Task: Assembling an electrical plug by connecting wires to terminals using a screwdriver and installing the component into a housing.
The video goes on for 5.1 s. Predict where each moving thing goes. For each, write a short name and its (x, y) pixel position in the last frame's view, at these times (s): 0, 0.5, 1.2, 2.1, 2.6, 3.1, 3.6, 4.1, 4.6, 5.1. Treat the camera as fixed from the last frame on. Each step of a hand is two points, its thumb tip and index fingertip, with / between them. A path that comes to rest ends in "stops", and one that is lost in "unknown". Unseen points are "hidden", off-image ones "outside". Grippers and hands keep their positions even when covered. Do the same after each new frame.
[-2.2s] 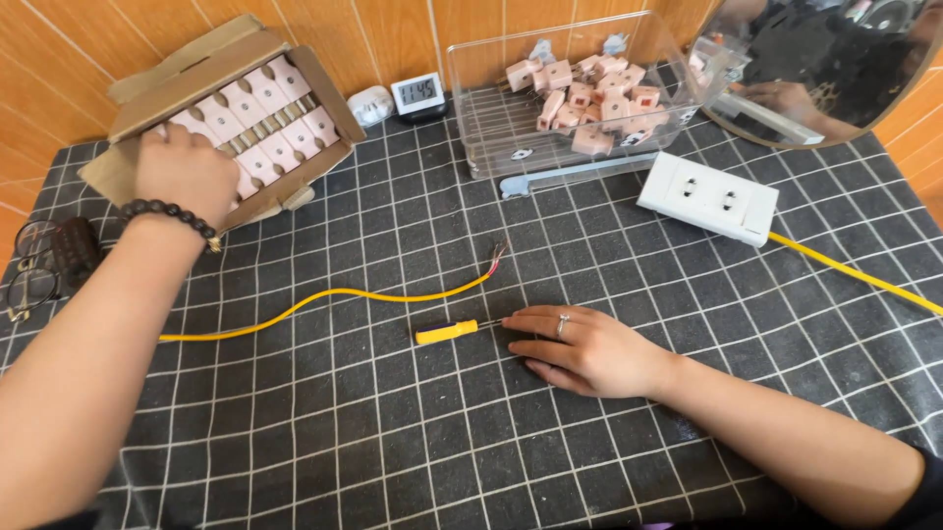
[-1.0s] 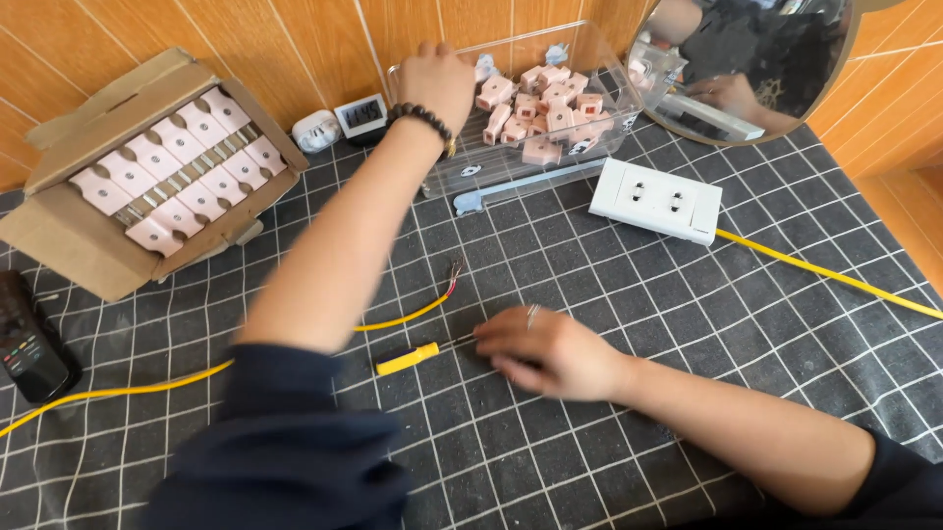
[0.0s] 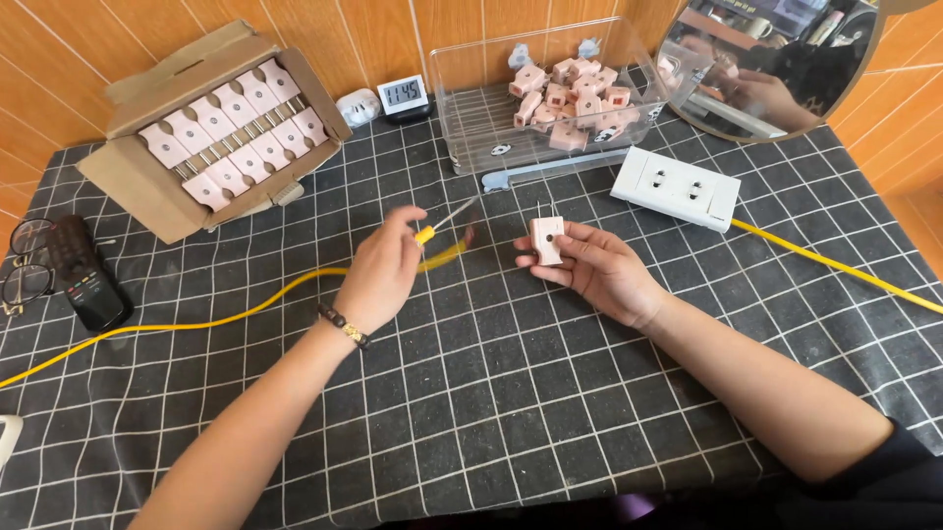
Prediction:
yellow and blue screwdriver: (426, 234) (459, 276) (462, 271) (474, 281) (474, 281) (465, 267) (467, 271) (462, 263) (457, 269) (458, 274)
left hand: (411, 242)/(422, 216) (456, 280)/(462, 268) (456, 276)/(476, 263) (472, 291)/(482, 270) (467, 292)/(480, 266) (461, 276)/(468, 245) (471, 280)/(474, 241) (454, 268)/(466, 241) (443, 258)/(458, 249) (446, 267)/(458, 258)
right hand: (559, 238)/(530, 228) (564, 241)/(527, 228) (547, 252)/(535, 231) (573, 236)/(532, 218) (559, 245)/(548, 210) (552, 244)/(547, 209) (553, 244)/(551, 208) (552, 245)/(547, 210) (545, 253)/(539, 219) (542, 256)/(536, 221)

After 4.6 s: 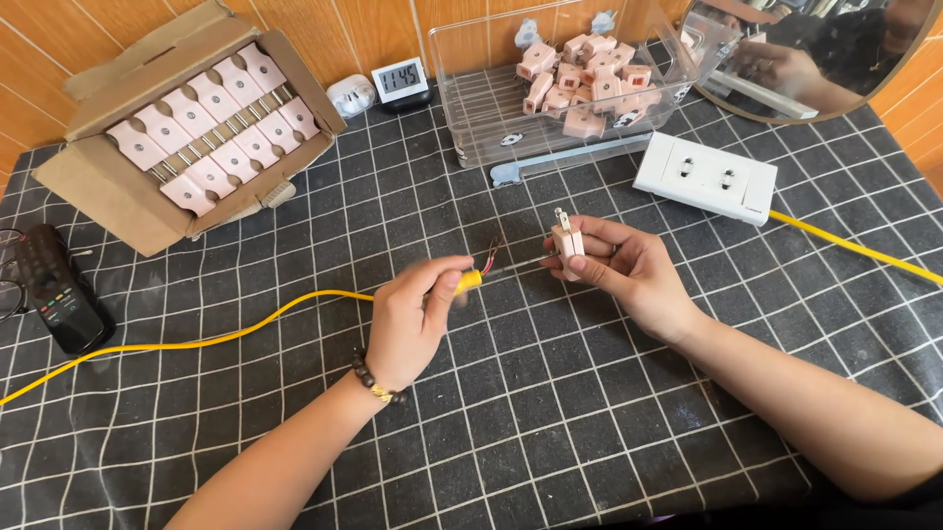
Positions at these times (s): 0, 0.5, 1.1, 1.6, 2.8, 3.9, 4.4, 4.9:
left hand: (454, 271)/(470, 258) (458, 279)/(470, 268) (465, 275)/(476, 262) (452, 270)/(471, 271) (456, 274)/(472, 271) (468, 281)/(478, 256) (464, 275)/(475, 262) (458, 273)/(471, 280)

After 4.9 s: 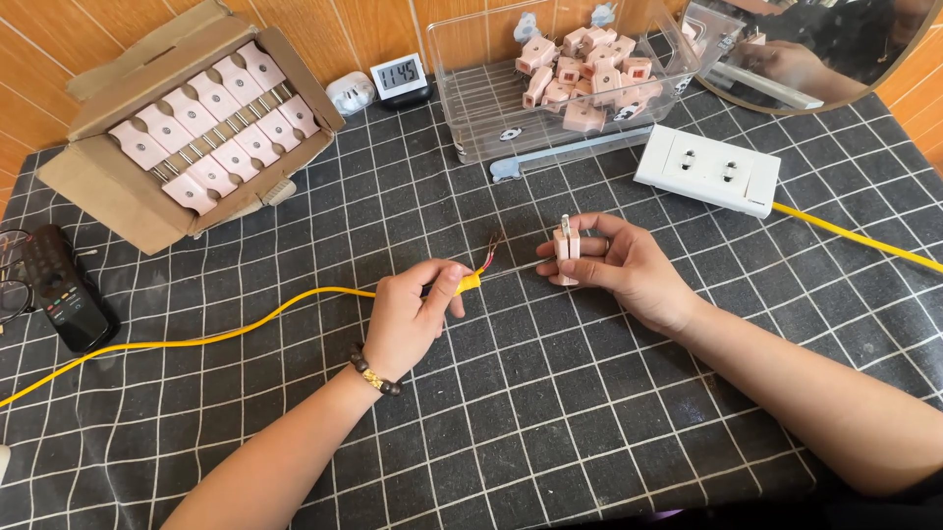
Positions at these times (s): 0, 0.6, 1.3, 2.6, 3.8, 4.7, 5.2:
pink ribbed plug housing: (573, 252) (573, 250) (578, 248) (581, 259) (637, 182) (611, 228) (609, 195)
pink plug cover half: (561, 252) (559, 250) (565, 247) hidden (605, 199) (605, 199) hidden
left hand: (455, 268)/(469, 275) (467, 276)/(475, 257) (455, 266)/(461, 258) (455, 265)/(458, 261) stops
right hand: (561, 269)/(557, 231) (562, 268)/(560, 232) (562, 263)/(575, 229) (603, 256)/(556, 242) (623, 197)/(633, 163) (627, 245)/(621, 230) (626, 225)/(632, 210)

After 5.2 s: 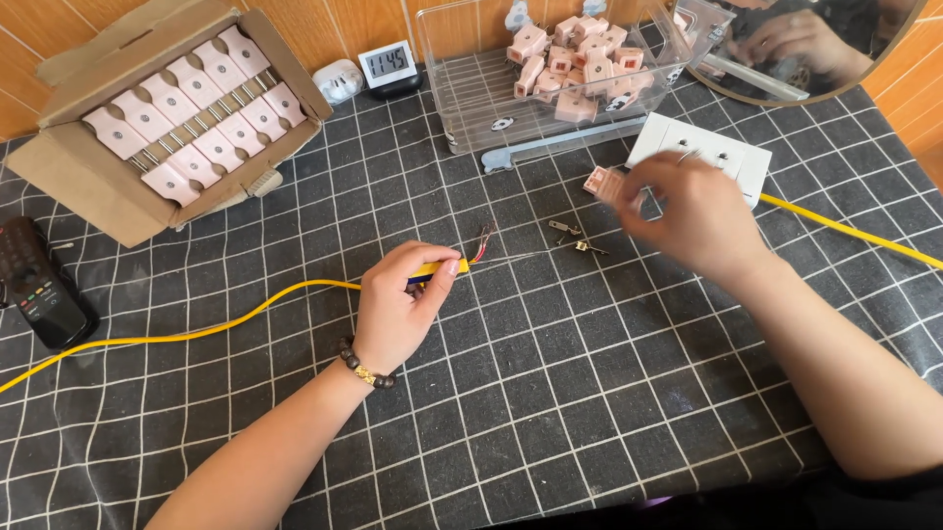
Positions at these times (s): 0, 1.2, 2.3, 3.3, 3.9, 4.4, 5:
yellow and blue screwdriver: (460, 266) (463, 269) (465, 268) (473, 272) (479, 277) (470, 280) (472, 269)
metal plug prong terminal: (564, 228) (573, 231) (584, 218) (579, 228) stops
left hand: (453, 261)/(458, 256) (458, 264)/(463, 259) (465, 273)/(466, 251) (468, 278)/(478, 271) (470, 283)/(484, 271) (450, 270)/(470, 267) (466, 275)/(478, 251)
right hand: (622, 214)/(628, 199) (590, 238)/(577, 231) (586, 217)/(579, 211) (582, 229)/(570, 223) (572, 241)/(568, 235) stops

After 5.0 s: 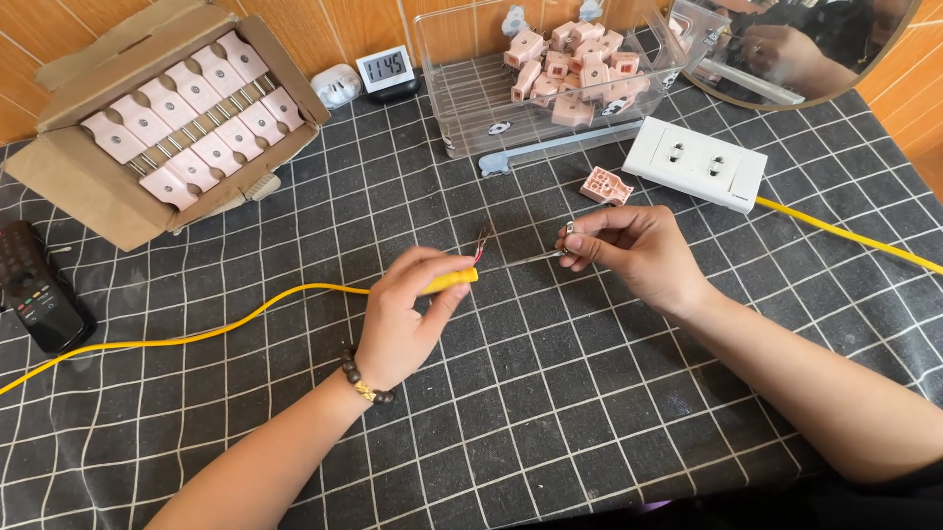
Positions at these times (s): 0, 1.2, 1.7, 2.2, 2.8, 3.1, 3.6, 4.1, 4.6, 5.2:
metal plug prong terminal: (567, 238) (565, 240) (592, 232) (585, 226) (566, 222) stops
metal plug prong terminal: (582, 261) (582, 261) (582, 261) (582, 261) (583, 260) (580, 249) (577, 261) (574, 245) (572, 233) (567, 234)
left hand: (460, 281)/(471, 257) (457, 280)/(469, 270) (448, 272)/(460, 265) (449, 275)/(464, 268) (452, 279)/(465, 272) (453, 280)/(466, 275) (452, 281)/(467, 276) (453, 277)/(466, 271) (464, 284)/(466, 265) (465, 288)/(473, 265)
right hand: (563, 242)/(559, 236) (563, 243)/(561, 237) (590, 229)/(593, 214) (596, 224)/(590, 221) (598, 264)/(594, 255) (590, 256)/(589, 244) (578, 271)/(589, 270) (575, 247)/(568, 232) (569, 245)/(568, 223) (574, 234)/(563, 223)

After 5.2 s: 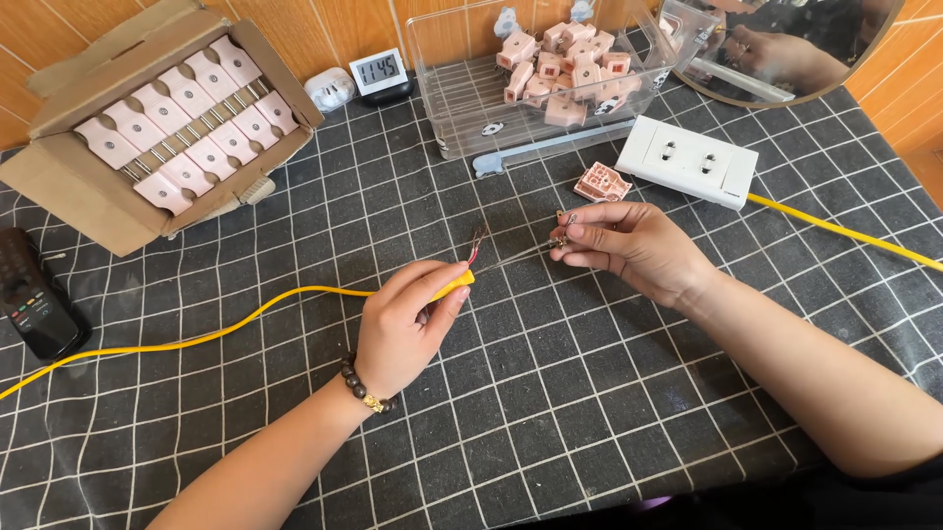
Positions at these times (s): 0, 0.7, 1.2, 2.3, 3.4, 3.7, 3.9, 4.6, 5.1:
yellow and blue screwdriver: (463, 278) (469, 284) (459, 290) (465, 284) (462, 275) (498, 327) stops
yellow cable with stripped wires: (301, 289) (301, 289) (301, 289) (301, 289) (301, 289) (301, 289) (301, 289) (315, 308) (314, 311)
metal plug prong terminal: (563, 233) (561, 245) (557, 251) (561, 241) (560, 234) (566, 224) (563, 229) (557, 239) (544, 266)
left hand: (462, 287)/(470, 265) (461, 294)/(478, 275) (439, 276)/(456, 267) (453, 282)/(468, 270) (453, 274)/(456, 255) (494, 328)/(501, 320) (478, 298)/(474, 283) (462, 297)/(490, 275) (480, 314)/(509, 305)
right hand: (570, 233)/(558, 222) (561, 251)/(556, 237) (555, 260)/(552, 243) (558, 248)/(555, 234) (562, 241)/(561, 226) (566, 226)/(562, 221) (565, 232)/(561, 226) (559, 241)/(552, 235) (544, 271)/(539, 265)

